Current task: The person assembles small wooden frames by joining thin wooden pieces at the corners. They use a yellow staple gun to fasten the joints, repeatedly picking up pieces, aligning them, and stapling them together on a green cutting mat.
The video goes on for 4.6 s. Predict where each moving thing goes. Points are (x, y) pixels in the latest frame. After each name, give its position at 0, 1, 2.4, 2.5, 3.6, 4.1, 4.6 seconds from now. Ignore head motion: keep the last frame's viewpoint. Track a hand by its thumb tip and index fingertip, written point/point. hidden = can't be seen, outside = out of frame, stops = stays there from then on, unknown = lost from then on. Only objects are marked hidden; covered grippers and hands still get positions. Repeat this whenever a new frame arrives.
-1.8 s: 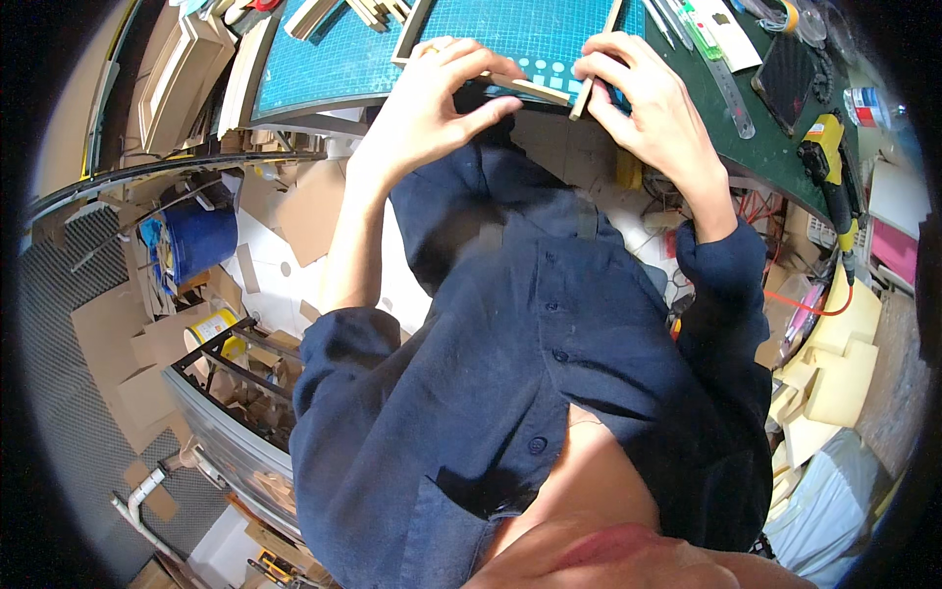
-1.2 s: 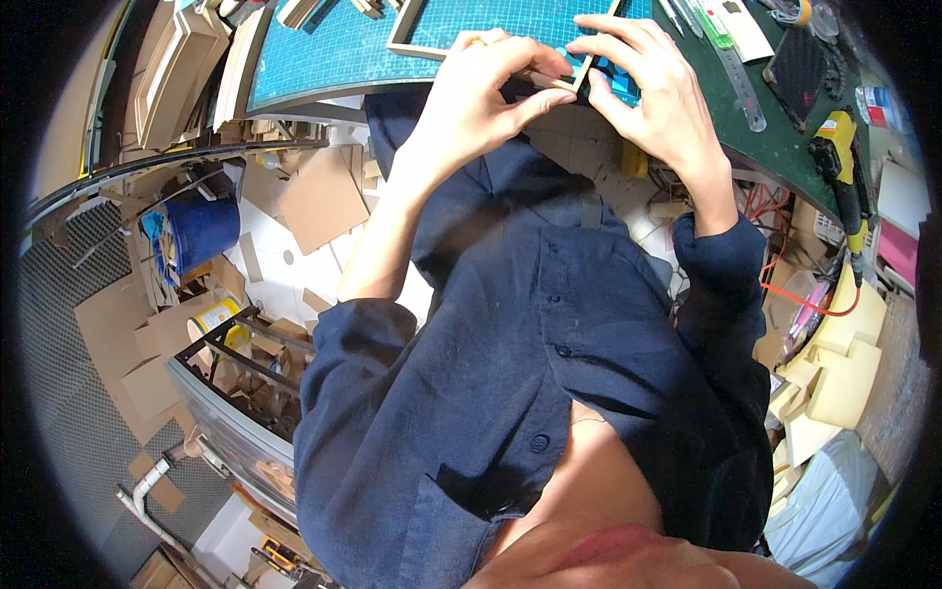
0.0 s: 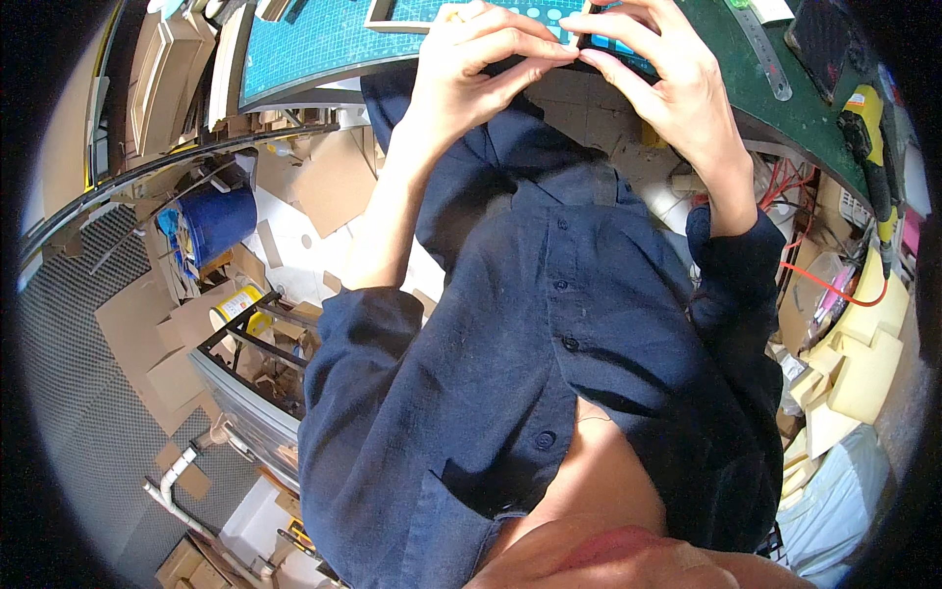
yellow staple gun: (865, 140) (865, 140) (865, 140) (865, 140) (863, 133) (885, 162) (736, 145)
thin wooden strip: (584, 15) (578, 23) (578, 34) stops
left hand: (553, 64)/(567, 47) (556, 61)/(570, 47) (540, 56)/(562, 47) (538, 58)/(561, 47) (534, 62)/(562, 52) stops
right hand: (596, 55)/(588, 24) (597, 51)/(584, 23) (597, 51)/(586, 26) (598, 50)/(587, 26) (859, 151)/(879, 131) (877, 188)/(885, 163) (709, 167)/(711, 136)

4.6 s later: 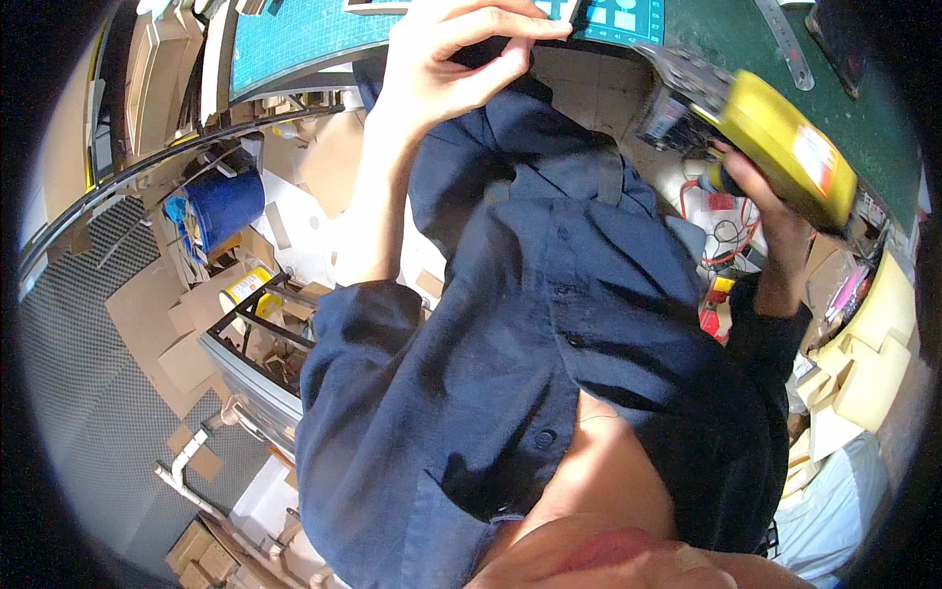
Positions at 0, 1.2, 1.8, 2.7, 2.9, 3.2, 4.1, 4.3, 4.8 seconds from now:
yellow staple gun: (754, 135) (695, 108) stops
left hand: (524, 43)/(552, 27) (516, 44)/(551, 26) (517, 41)/(553, 23) (513, 43)/(553, 26) (513, 45)/(554, 26) (514, 40)/(556, 22) (517, 24)/(530, 6) (517, 31)/(546, 21) (512, 27)/outside
right hand: (723, 158)/(726, 124) (658, 137)/(647, 111) (656, 139)/(650, 111) (650, 138)/(647, 109) (653, 141)/(647, 112) (656, 140)/(648, 113) (661, 164)/(644, 122) stops

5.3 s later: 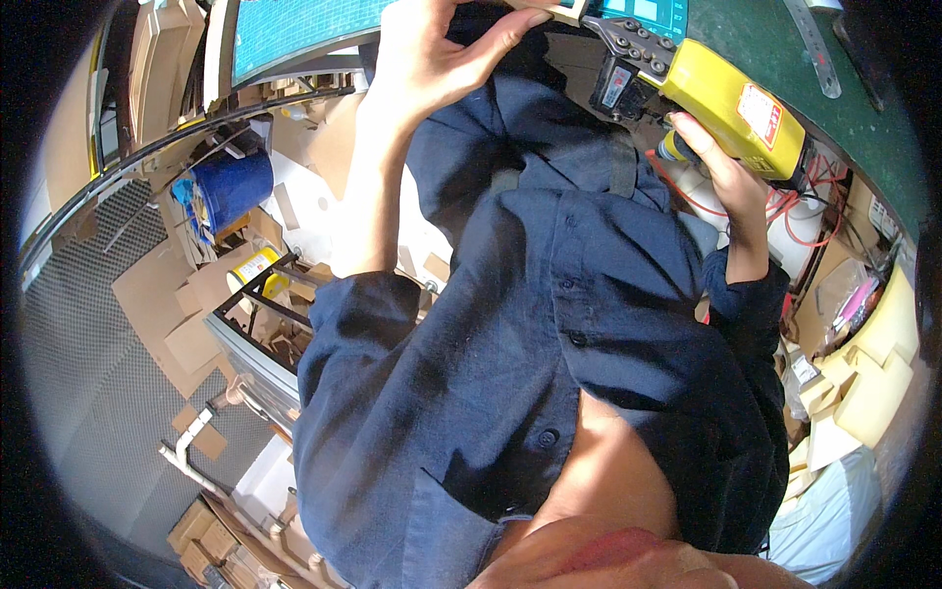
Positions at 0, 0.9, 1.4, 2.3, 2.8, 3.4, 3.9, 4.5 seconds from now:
wooden frame: hidden outside (264, 25) outside outside outside outside outside
thin wooden strip: (580, 7) outside outside (661, 14) outside outside outside outside
thin wooden strip: hidden hidden outside outside outside outside (509, 23) outside
left hand: (516, 17)/outside outside (150, 31)/outside unknown

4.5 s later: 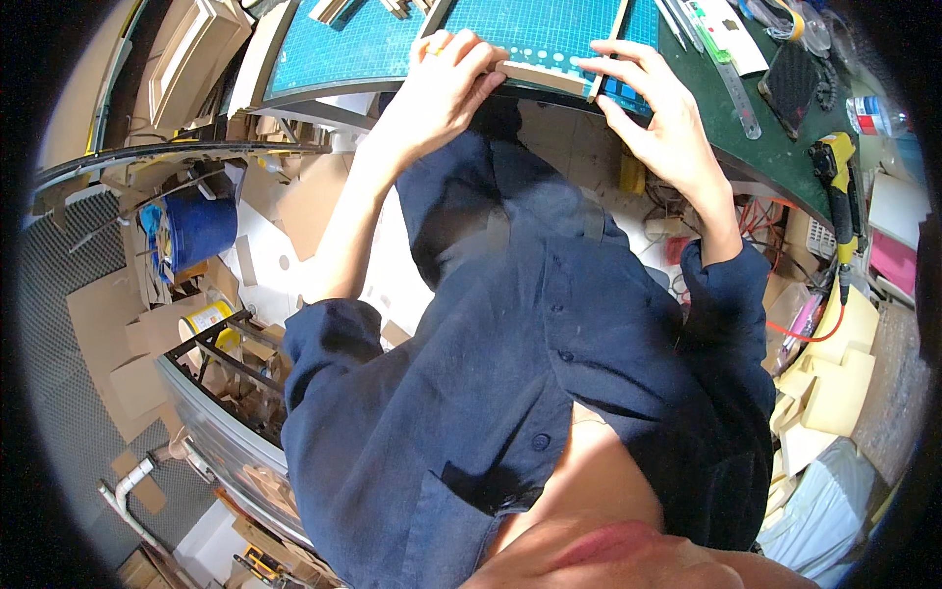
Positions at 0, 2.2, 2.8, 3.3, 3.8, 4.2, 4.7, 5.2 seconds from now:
yellow staple gun: (836, 178) (836, 178) (836, 178) (836, 178) (836, 178) (838, 187) (850, 221) (678, 194)
wooden frame: (523, 22) (522, 68) (505, 65) stops
thin wooden strip: (611, 41) (584, 80) (577, 85) (576, 86) (578, 85) (580, 87) (578, 86) (572, 90)
thin wooden strip: (523, 74) (501, 71) (497, 71) (497, 71) (497, 70) (496, 72) stops
left hand: (499, 78)/(504, 58) (557, 102)/(568, 94) (552, 100)/(565, 90) (554, 99)/(565, 88) (548, 97)/(565, 89) (553, 97)/(568, 91) (550, 98)/(563, 91) (536, 97)/(550, 93)
right hand: (607, 101)/(587, 64) (591, 124)/(601, 109) (561, 111)/(578, 102) (560, 113)/(575, 106) (638, 123)/(650, 110) (822, 231)/(833, 227) (821, 275)/(838, 273) (641, 214)/(664, 176)

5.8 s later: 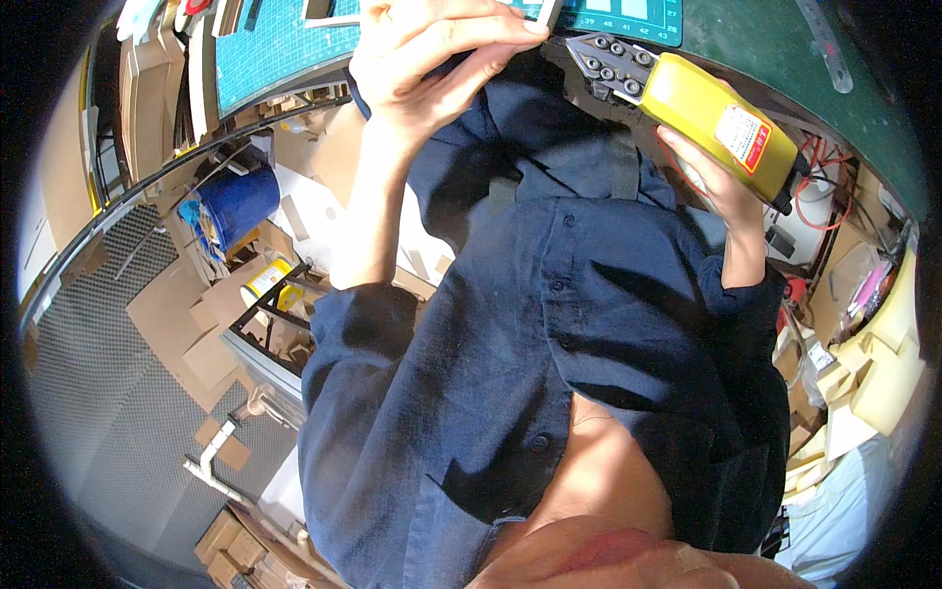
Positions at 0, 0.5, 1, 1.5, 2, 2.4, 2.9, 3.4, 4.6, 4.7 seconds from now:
wooden frame: (431, 10) (431, 11) (431, 12) (429, 11) (433, 14) (430, 15) (429, 16) (427, 19) outside outside
thin wooden strip: (549, 13) (546, 14) (546, 15) (545, 14) (545, 17) (544, 17) (544, 16) (542, 18) outside outside
left hand: (499, 34)/(511, 26) (498, 36)/(511, 27) (497, 35)/(508, 25) (505, 38)/(518, 24) (496, 28)/(513, 11) (488, 27)/(486, 20) (489, 28)/(488, 22) (491, 25)/(494, 17) (560, 32)/(551, 10) (562, 37)/(553, 8)
right hand: (657, 146)/(657, 112) (649, 140)/(680, 76) (655, 135)/(667, 73) (649, 138)/(656, 92) (646, 141)/(656, 91) (658, 145)/(639, 115) stops

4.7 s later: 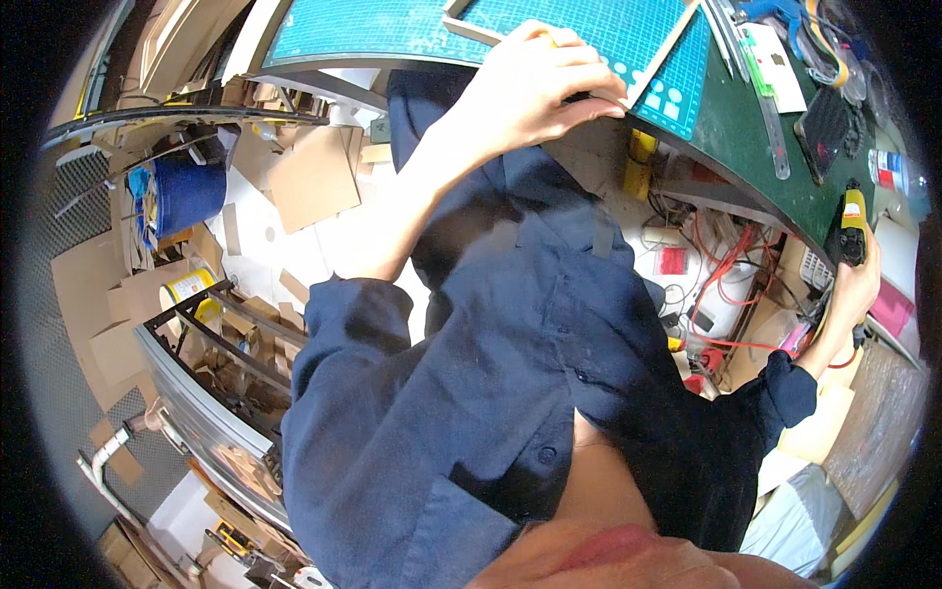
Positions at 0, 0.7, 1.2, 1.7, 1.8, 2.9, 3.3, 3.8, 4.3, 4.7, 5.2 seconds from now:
wooden frame: (571, 32) (585, 19) (584, 33) (584, 32) (584, 29) (583, 22) (586, 16) outside (584, 29) (578, 35) (587, 37)
thin wooden strip: (533, 56) (549, 54) (545, 55) (543, 51) (542, 51) (549, 65) (550, 44) hidden hidden hidden hidden
left hand: (616, 118)/(620, 97) (619, 114)/(626, 94) (611, 112)/(626, 94) (611, 114)/(629, 98) (612, 114)/(630, 98) (592, 107)/(578, 99) (609, 106)/(580, 84) (515, 53)/(542, 18) (476, 58)/(508, 46) (570, 98)/(586, 74) (573, 92)/(592, 78)
right hand: (852, 253)/(867, 227) (717, 134)/(699, 90) (647, 105)/(639, 92) (645, 106)/(638, 93) (645, 107)/(637, 92) outside outside (714, 16)/outside (661, 128)/(656, 94) (640, 131)/(649, 93) (638, 130)/(647, 95)

